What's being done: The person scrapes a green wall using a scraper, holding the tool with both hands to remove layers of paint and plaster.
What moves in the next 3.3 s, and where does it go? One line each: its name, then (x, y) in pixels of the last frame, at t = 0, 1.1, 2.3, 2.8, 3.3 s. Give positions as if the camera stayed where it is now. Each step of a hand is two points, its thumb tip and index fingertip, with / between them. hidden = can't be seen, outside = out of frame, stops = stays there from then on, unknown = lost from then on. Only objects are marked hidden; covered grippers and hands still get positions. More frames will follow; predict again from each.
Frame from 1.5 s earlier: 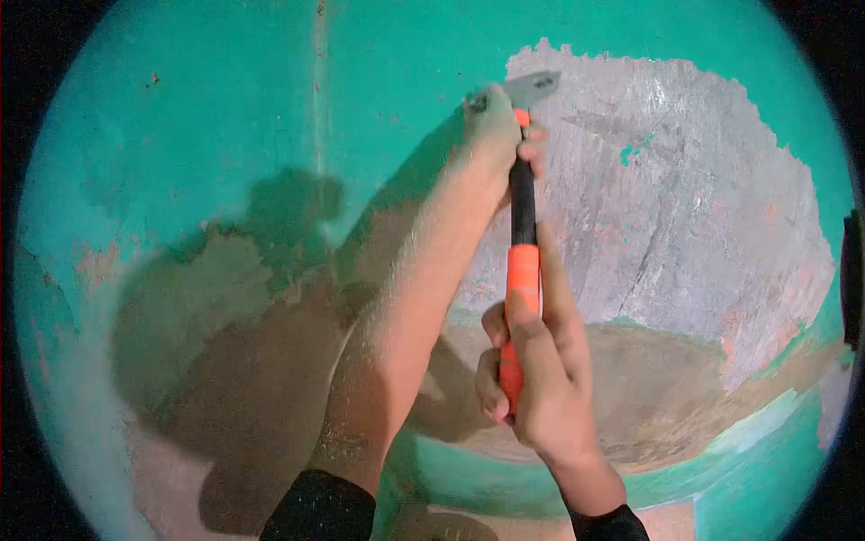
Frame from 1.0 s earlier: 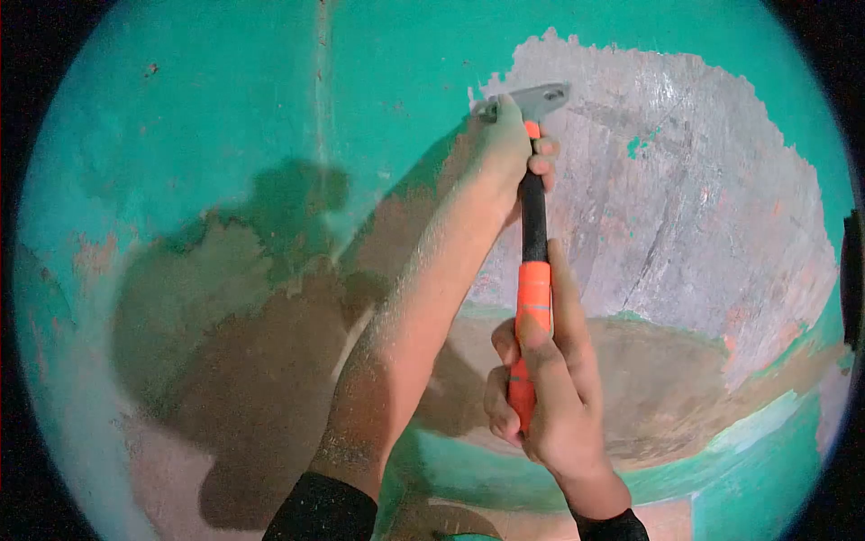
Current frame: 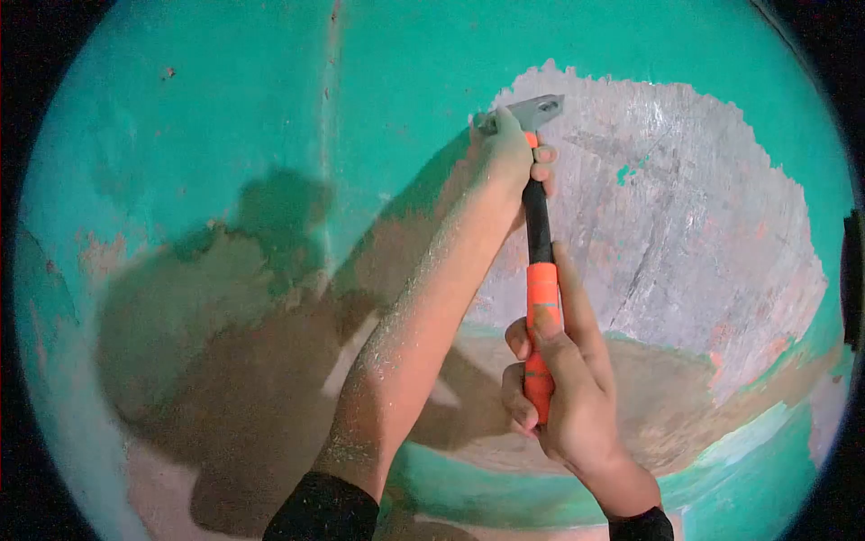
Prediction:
scraper with orange and black handle: (541, 250) (556, 200) (556, 181) (560, 211) (577, 160)
left hand: (499, 103)/(533, 135) (505, 84)/(538, 114) (509, 78)/(547, 110) (515, 77)/(555, 109) (518, 72)/(555, 102)
right hand: (546, 318)/(549, 259) (558, 271)/(564, 216) (569, 246)/(569, 195) (569, 284)/(567, 231) (610, 213)/(586, 171)

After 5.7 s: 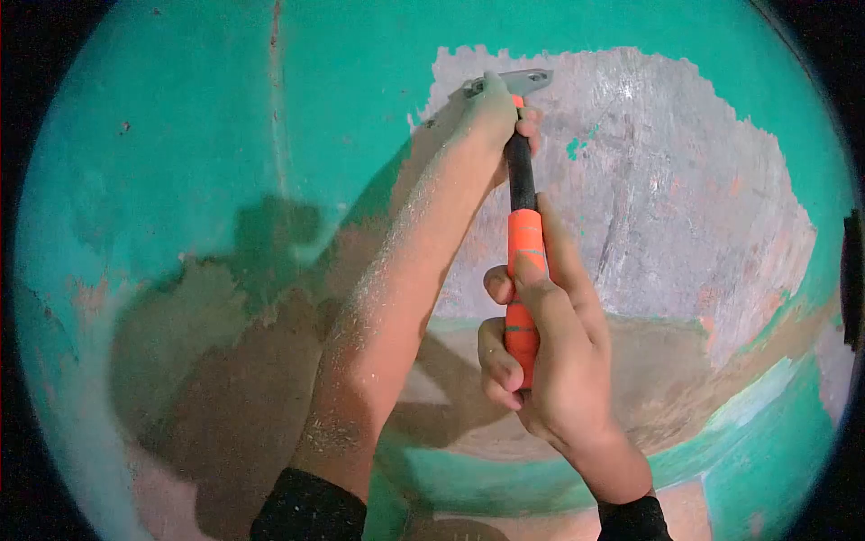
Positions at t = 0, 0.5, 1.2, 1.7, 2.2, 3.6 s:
scraper with orange and black handle: (523, 202) (540, 160) (582, 289) (596, 297) (606, 288) (605, 288)
right hand: (533, 255)/(531, 196) (546, 236)/(548, 188) (590, 361)/(593, 312) (583, 386)/(608, 334) (596, 376)/(616, 326) (594, 357)/(619, 321)

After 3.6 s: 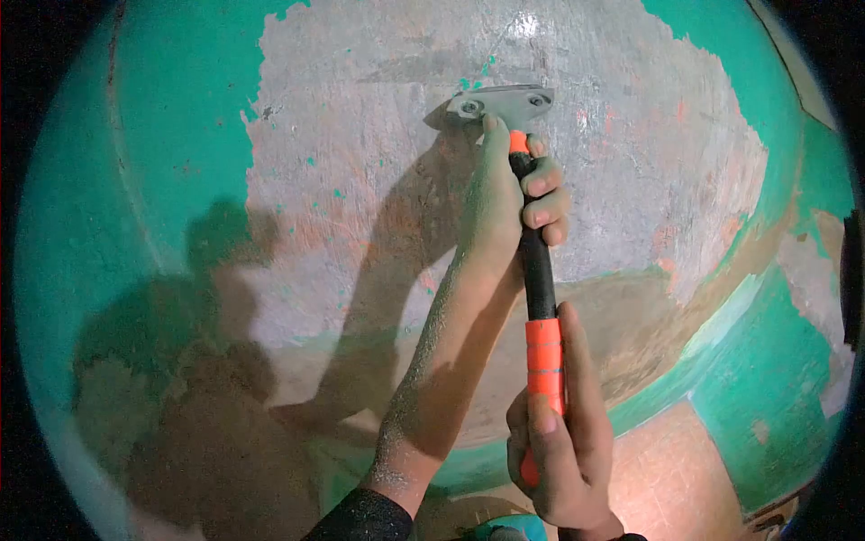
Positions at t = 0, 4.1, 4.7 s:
scraper with orange and black handle: (539, 284) (586, 263) (589, 264)
right hand: (539, 402)/(568, 320) (597, 370)/(607, 283) (600, 365)/(609, 281)

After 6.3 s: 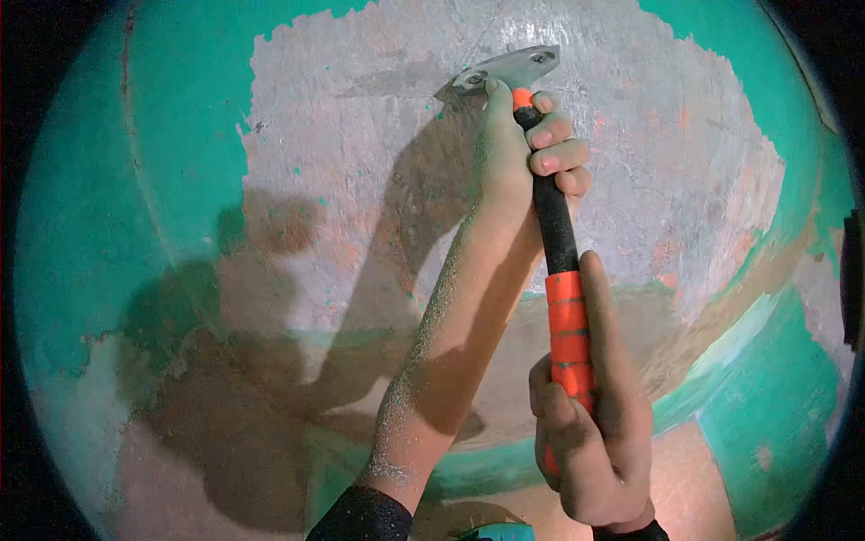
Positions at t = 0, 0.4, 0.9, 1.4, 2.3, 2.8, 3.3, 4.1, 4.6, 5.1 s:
scraper with orange and black handle: (560, 249) (542, 255) (540, 249) (514, 314) (497, 296) (493, 305) (503, 299) (492, 309) (485, 305) (477, 309)
left hand: (493, 79)/(539, 103) (504, 96)/(541, 115) (503, 102)/(538, 124) unknown
right hand: (557, 401)/(586, 265) (544, 399)/(570, 292) (540, 401)/(575, 279) (510, 421)/(539, 335) (487, 424)/(522, 335) (485, 425)/(522, 339) (491, 423)/(529, 333) (479, 420)/(517, 340) (478, 421)/(512, 335) (472, 419)/(506, 339)

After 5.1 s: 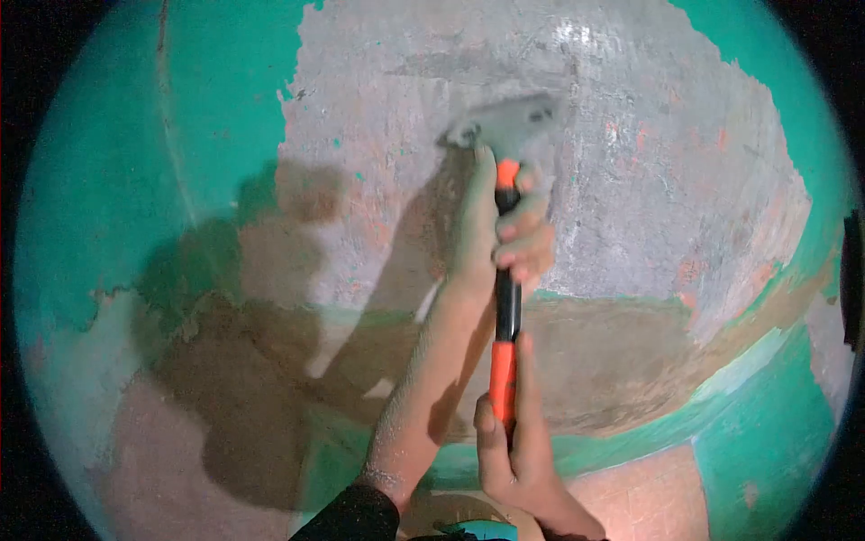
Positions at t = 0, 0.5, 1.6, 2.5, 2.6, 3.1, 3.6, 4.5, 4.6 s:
scraper with orange and black handle: (508, 303) (435, 363) (388, 336) (384, 296) (385, 315) (385, 316) (388, 309) (334, 292) (335, 293)
right hand: (489, 413)/(533, 336) (449, 439)/(468, 397) (401, 434)/(421, 379) (389, 407)/(425, 345) (392, 412)/(428, 351) (392, 413)/(427, 351) (398, 411)/(428, 348) (342, 385)/(379, 312) (342, 380)/(380, 313)

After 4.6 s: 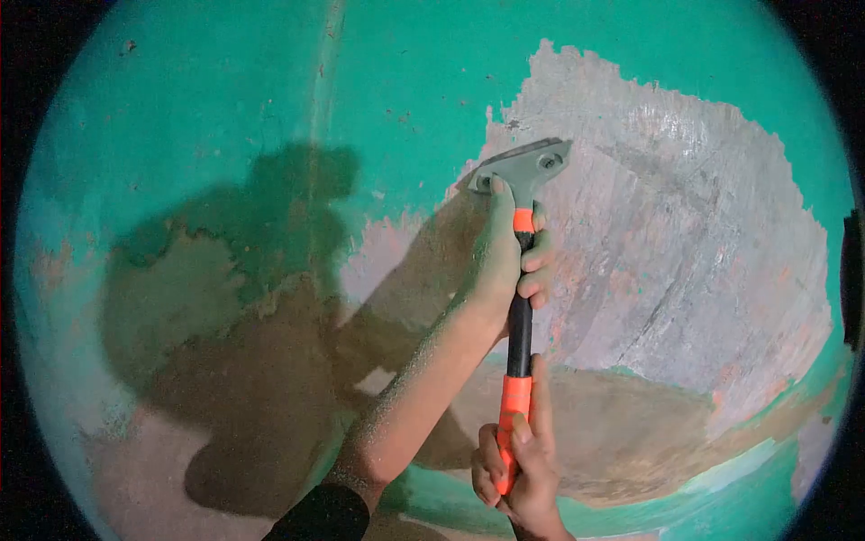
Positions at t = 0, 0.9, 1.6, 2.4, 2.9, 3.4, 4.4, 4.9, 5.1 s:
scraper with orange and black handle: (520, 337) (514, 307) (505, 328) (519, 320) (510, 312) (502, 319) (539, 316) (563, 278) (564, 266)
left hand: (491, 173)/(539, 218) (486, 146)/(535, 192) (536, 194)/(495, 159) (501, 141)/(535, 186) (486, 135)/(520, 181) (490, 134)/(526, 187) (509, 126)/(551, 168) (524, 100)/(566, 143) (525, 92)/(566, 132)
right hand: (522, 422)/(533, 361) (507, 398)/(527, 338) (499, 399)/(516, 343) (526, 410)/(534, 347) (512, 414)/(522, 349) (501, 410)/(515, 343) (542, 412)/(551, 334) (575, 398)/(577, 310) (566, 380)/(576, 302)

